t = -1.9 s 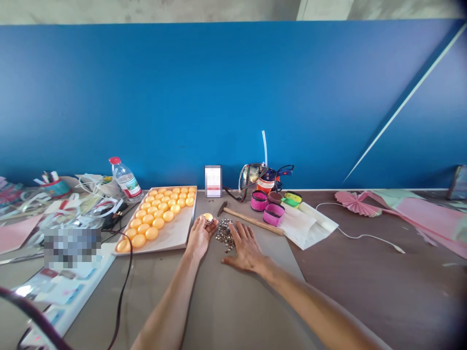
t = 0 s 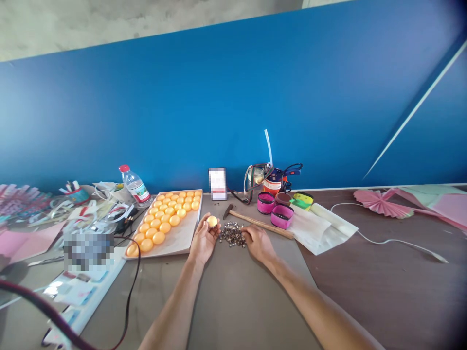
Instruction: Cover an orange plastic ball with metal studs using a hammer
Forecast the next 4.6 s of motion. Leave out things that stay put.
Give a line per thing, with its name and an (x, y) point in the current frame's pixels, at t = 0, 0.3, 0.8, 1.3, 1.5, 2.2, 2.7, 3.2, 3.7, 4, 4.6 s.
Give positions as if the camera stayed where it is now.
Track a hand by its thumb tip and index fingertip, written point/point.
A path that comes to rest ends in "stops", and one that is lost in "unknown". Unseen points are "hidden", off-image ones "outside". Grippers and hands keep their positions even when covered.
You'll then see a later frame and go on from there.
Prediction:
left hand: (209, 221)/(209, 214) (208, 221)/(208, 214) (211, 222)/(211, 214) (212, 223)/(213, 215) (213, 223)/(214, 215) (213, 224)/(214, 215) (211, 223)/(212, 215) (212, 223)/(212, 215) (216, 226)/(215, 216) stops
right hand: (245, 234)/(240, 234) (245, 237)/(240, 238) (249, 232)/(246, 233) (250, 232)/(245, 231) (246, 231)/(243, 233) (248, 226)/(245, 228) (230, 223)/(228, 222) (224, 228)/(224, 228) stops

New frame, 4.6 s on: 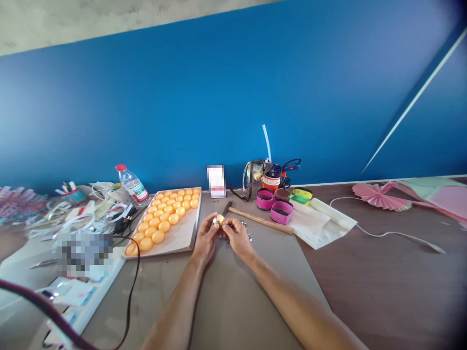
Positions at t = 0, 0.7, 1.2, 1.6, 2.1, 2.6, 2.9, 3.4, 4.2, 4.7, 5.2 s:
right hand: (223, 225)/(225, 226) (224, 224)/(226, 226) (224, 223)/(227, 225) (233, 227)/(229, 221) (235, 227)/(232, 228) (232, 224)/(229, 225) (225, 225)/(222, 225) (224, 225)/(222, 226) (225, 225)/(225, 226) (226, 224)/(226, 224) (233, 229)/(232, 224)

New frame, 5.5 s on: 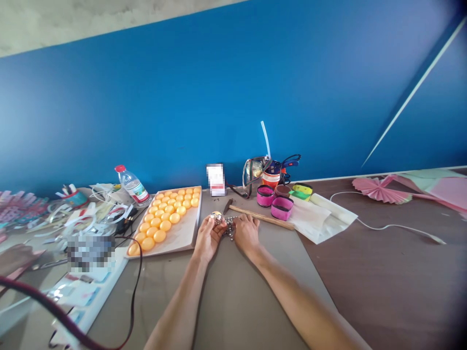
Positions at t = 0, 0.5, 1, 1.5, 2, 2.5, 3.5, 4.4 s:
right hand: (237, 224)/(234, 225) (237, 220)/(233, 222) (227, 221)/(225, 222) (225, 224)/(224, 224) (226, 223)/(227, 224) (226, 220)/(229, 222) (237, 223)/(233, 223) (233, 220)/(227, 220)

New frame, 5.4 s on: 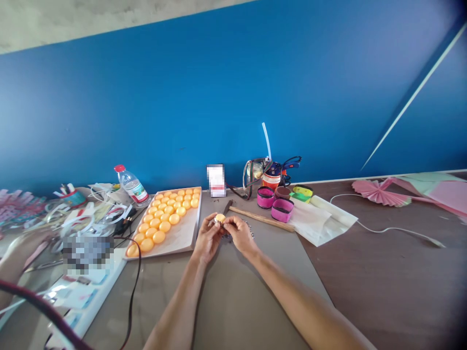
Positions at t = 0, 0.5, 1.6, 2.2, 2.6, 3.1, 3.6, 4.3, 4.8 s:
right hand: (225, 224)/(225, 225) (225, 224)/(227, 225) (233, 229)/(232, 227) (230, 228)/(231, 228) (235, 224)/(232, 226) (232, 222)/(228, 222) (226, 223)/(226, 224) stops

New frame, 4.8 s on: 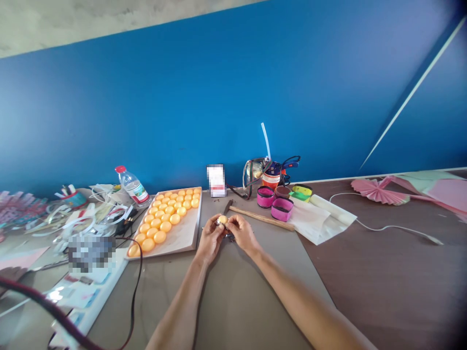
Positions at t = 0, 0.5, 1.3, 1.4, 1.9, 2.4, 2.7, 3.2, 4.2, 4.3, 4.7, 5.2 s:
orange plastic ball with metal studs: (222, 221) (222, 220) (210, 218) (209, 218) (208, 219) (208, 221) (207, 221) (207, 219) (209, 223) stops
hammer with wooden handle: (257, 217) (257, 217) (251, 212) (248, 208) (240, 210) (235, 218) (239, 216) (240, 213) (239, 217) stops
left hand: (222, 225)/(220, 216) (220, 223)/(219, 216) (206, 218)/(211, 217) (203, 217)/(210, 218) (199, 217)/(208, 216) (200, 216)/(207, 222) (200, 216)/(207, 218) (201, 216)/(207, 220) (206, 219)/(208, 215) stops
right hand: (227, 223)/(229, 225) (232, 218)/(231, 220) (254, 214)/(250, 207) (252, 212)/(248, 205) (245, 214)/(239, 210) (242, 218)/(236, 215) (245, 216)/(239, 214) stops

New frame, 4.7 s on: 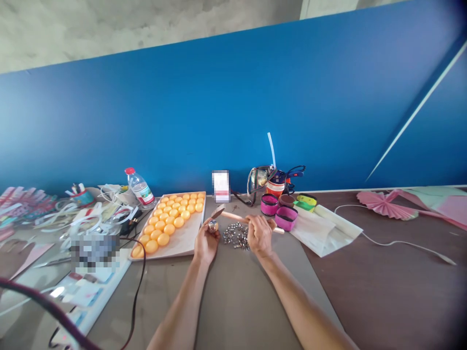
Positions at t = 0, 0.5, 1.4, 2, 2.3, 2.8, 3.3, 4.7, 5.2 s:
hammer with wooden handle: (246, 221) (244, 224) (247, 223) (249, 223) (248, 223) (255, 220) (265, 223) (263, 226) (263, 227)
right hand: (251, 223)/(245, 222) (250, 224)/(244, 223) (251, 223)/(245, 223) (252, 221)/(247, 222) (252, 221)/(247, 223) (258, 218)/(255, 214) (263, 222)/(260, 217) (261, 224)/(257, 220) (246, 229)/(242, 230)

